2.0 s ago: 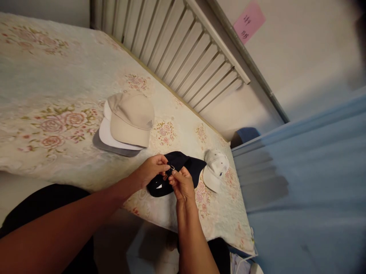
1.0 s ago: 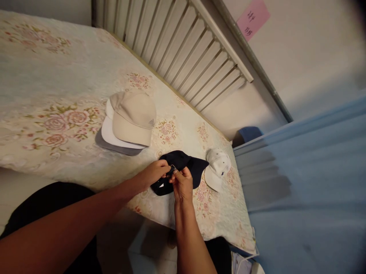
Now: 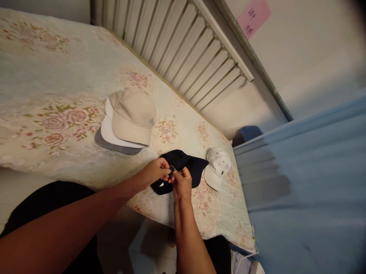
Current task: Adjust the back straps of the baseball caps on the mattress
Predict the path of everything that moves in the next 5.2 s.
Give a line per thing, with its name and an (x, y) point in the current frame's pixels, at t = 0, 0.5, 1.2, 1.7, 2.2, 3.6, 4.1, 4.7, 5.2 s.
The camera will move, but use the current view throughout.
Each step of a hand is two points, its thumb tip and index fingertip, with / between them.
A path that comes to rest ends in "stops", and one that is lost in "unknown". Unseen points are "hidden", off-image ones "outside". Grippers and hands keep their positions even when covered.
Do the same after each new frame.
left hand: (171, 171)/(168, 168) (173, 167)/(168, 170) (174, 171)/(169, 171) (172, 173)/(170, 172) (166, 170)/(167, 169) (161, 162)/(162, 159) (162, 161)/(162, 158) stops
right hand: (173, 170)/(175, 167) (173, 169)/(176, 166) (176, 169)/(177, 166) (176, 168)/(175, 174) (175, 171)/(175, 172) (186, 171)/(186, 170) (190, 167)/(187, 167) (185, 168)/(183, 167) (181, 169)/(179, 171)

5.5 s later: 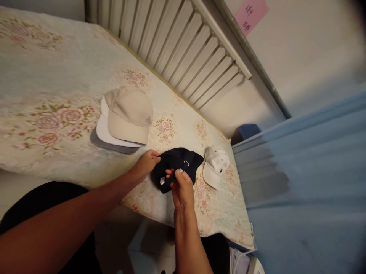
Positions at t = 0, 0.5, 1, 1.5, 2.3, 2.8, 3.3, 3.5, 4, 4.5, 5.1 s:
dark navy baseball cap: (176, 163) (180, 162) (207, 170) (220, 188) (226, 197) (231, 194) (227, 192) (226, 191) (229, 190) stops
left hand: (161, 159)/(160, 157) (158, 163)/(160, 160) (190, 199)/(184, 175) (189, 189)/(197, 170) (220, 219)/(217, 204) (206, 175)/(215, 169) (200, 175)/(207, 167) (197, 174)/(204, 168) (201, 177)/(207, 169) stops
right hand: (176, 169)/(173, 170) (185, 162)/(183, 165) (225, 179)/(217, 173) (255, 200)/(244, 189) (260, 206)/(251, 198) (259, 212)/(257, 202) (257, 208)/(260, 200) (256, 208)/(258, 201) (250, 215)/(249, 198) (250, 215)/(248, 197) (252, 213)/(245, 197)

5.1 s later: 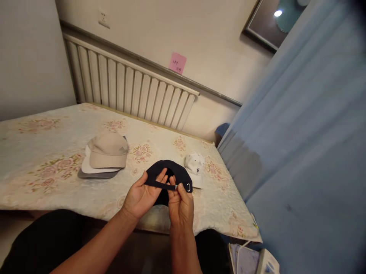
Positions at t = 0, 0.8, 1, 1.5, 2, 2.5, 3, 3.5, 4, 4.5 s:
left hand: (147, 172)/(159, 169) (156, 172)/(165, 170) (158, 172)/(165, 170) (158, 171)/(166, 171) (155, 173)/(164, 171) (151, 173)/(162, 172) (148, 172)/(158, 169) (147, 173)/(158, 169) (151, 176)/(159, 171) (157, 177)/(158, 177)
right hand: (179, 182)/(181, 176) (188, 182)/(188, 176) (189, 181)/(188, 175) (187, 178)/(186, 173) (185, 180)/(184, 174) (181, 182)/(180, 176) (187, 180)/(184, 178) stops

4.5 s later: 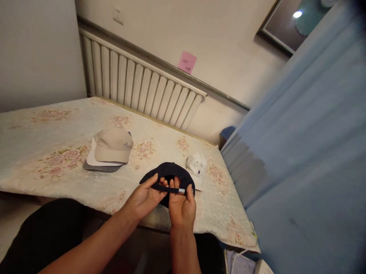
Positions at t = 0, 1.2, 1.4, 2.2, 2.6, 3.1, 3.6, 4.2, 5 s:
dark navy baseball cap: (169, 177) (166, 177) (164, 181) (161, 179) (167, 179) (167, 176) (169, 179) (169, 186) (165, 194)
left hand: (158, 176)/(159, 176) (147, 169)/(158, 163) (143, 168)/(155, 162) (151, 172)/(160, 165) (157, 176)/(166, 170) (152, 174)/(159, 164) (144, 170)/(158, 162) (137, 170)/(160, 169) (154, 180)/(164, 180)
right hand: (189, 183)/(185, 179) (189, 183)/(184, 177) (194, 185)/(190, 179) (185, 182)/(183, 173) (182, 185)/(184, 174) (186, 184)/(186, 175) (185, 184)/(182, 174) (189, 188)/(184, 181) (184, 189)/(177, 184)

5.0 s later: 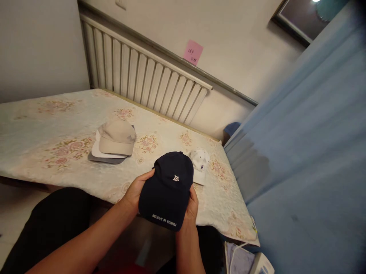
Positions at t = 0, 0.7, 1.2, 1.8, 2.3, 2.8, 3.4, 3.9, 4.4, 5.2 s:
dark navy baseball cap: (169, 187) (166, 188) (165, 187) (160, 181) (159, 175) (162, 177) (163, 176) (169, 180) stops
left hand: (158, 173)/(168, 173) (156, 172)/(167, 173) (156, 171)/(167, 172) (154, 168)/(163, 168) (159, 170)/(164, 167) (163, 175)/(172, 176) (160, 173)/(174, 173) (161, 174)/(169, 169) (160, 175)/(168, 170) (158, 174)/(164, 167)
right hand: (188, 183)/(181, 177) (183, 183)/(176, 179) (182, 184)/(174, 181) (176, 194)/(171, 192) (151, 208)/(150, 200) unknown

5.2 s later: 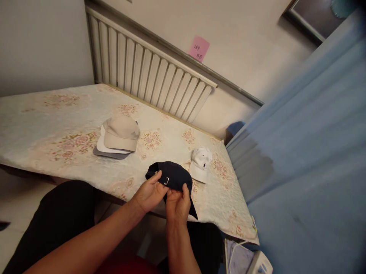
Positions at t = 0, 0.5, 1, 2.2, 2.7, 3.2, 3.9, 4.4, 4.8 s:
dark navy baseball cap: (173, 178) (173, 178) (173, 180) (169, 181) (168, 188) (166, 187) (171, 183) (167, 185) (170, 177)
left hand: (163, 170)/(168, 163) (165, 173)/(169, 164) (167, 175)/(169, 164) (162, 172)/(165, 164) (159, 170)/(161, 163) (155, 167)/(161, 161) (165, 172)/(173, 171) (156, 171)/(168, 173) (156, 172)/(161, 171)
right hand: (185, 182)/(182, 174) (183, 182)/(179, 173) (183, 181)/(178, 174) (182, 189)/(173, 185) (179, 223)/(175, 224) (176, 219)/(175, 219) (182, 211)/(179, 206) (180, 211)/(179, 203) (181, 195)/(181, 187)

